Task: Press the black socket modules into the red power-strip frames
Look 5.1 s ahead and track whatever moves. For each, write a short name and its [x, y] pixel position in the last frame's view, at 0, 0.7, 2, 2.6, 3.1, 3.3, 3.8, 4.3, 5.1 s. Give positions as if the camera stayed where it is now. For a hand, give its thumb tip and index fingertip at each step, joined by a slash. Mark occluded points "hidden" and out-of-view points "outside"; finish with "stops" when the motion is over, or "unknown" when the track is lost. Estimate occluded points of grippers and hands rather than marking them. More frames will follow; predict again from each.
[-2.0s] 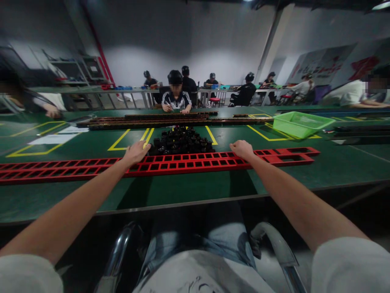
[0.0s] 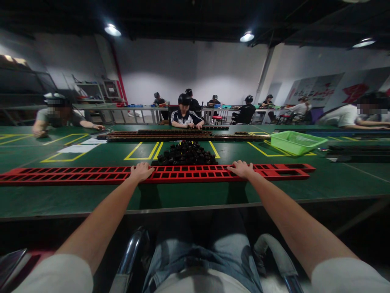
long red power-strip frame: [162, 169] [163, 172] [162, 175] [164, 174] [163, 175] [163, 174] [162, 175] [160, 175] [156, 174]
long red power-strip frame: [158, 177] [159, 181] [159, 185] [161, 184] [161, 184] [161, 184] [161, 184] [159, 185] [153, 185]
left hand: [153, 168]/[150, 168] [152, 167]/[148, 174] [154, 167]/[151, 170] [160, 169]/[157, 169] [158, 169]/[155, 168] [156, 169]/[156, 170] [157, 174]/[160, 173] [152, 174]/[154, 174] [147, 170]/[147, 169]
right hand: [227, 166]/[233, 167] [229, 167]/[236, 170] [233, 167]/[235, 168] [240, 168]/[240, 169] [239, 168]/[239, 167] [238, 168]/[238, 169] [235, 169]/[237, 170] [236, 167]/[238, 167] [238, 166]/[240, 167]

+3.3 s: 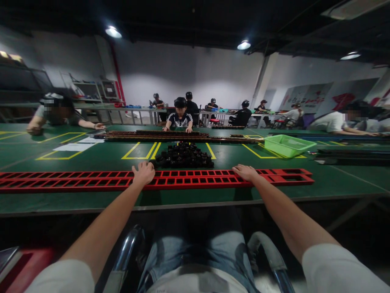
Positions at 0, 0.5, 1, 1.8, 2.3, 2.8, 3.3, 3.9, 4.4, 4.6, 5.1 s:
long red power-strip frame: [160, 173] [160, 174] [157, 174] [153, 173] [156, 172] [154, 174] [168, 174] stops
long red power-strip frame: [158, 183] [158, 183] [157, 183] [150, 183] [153, 182] [151, 184] [167, 182] stops
left hand: [154, 168]/[154, 169] [155, 173]/[157, 172] [150, 173]/[152, 172] [145, 169]/[145, 168] [149, 167]/[149, 167] [150, 167]/[146, 167] [166, 159]/[166, 158] [183, 165]/[186, 161] [182, 166]/[187, 161] [183, 166]/[187, 162] [184, 161]/[186, 158]
right hand: [233, 169]/[233, 170] [231, 169]/[233, 170] [231, 167]/[233, 167] [233, 166]/[235, 168] [244, 165]/[251, 164] unknown

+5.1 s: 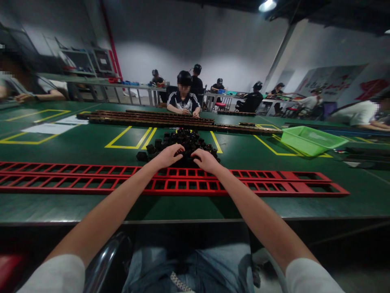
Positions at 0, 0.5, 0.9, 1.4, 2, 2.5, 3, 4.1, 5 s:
black socket module: hidden [176, 156] [169, 165] [164, 167] [164, 162] stops
left hand: [182, 155]/[185, 152] [179, 155]/[183, 153] [172, 162]/[175, 163] [172, 164]/[170, 168] [170, 173]/[167, 166] [165, 172]/[173, 165] [160, 174]/[168, 170] [164, 177]/[167, 169] [164, 171]/[163, 170]

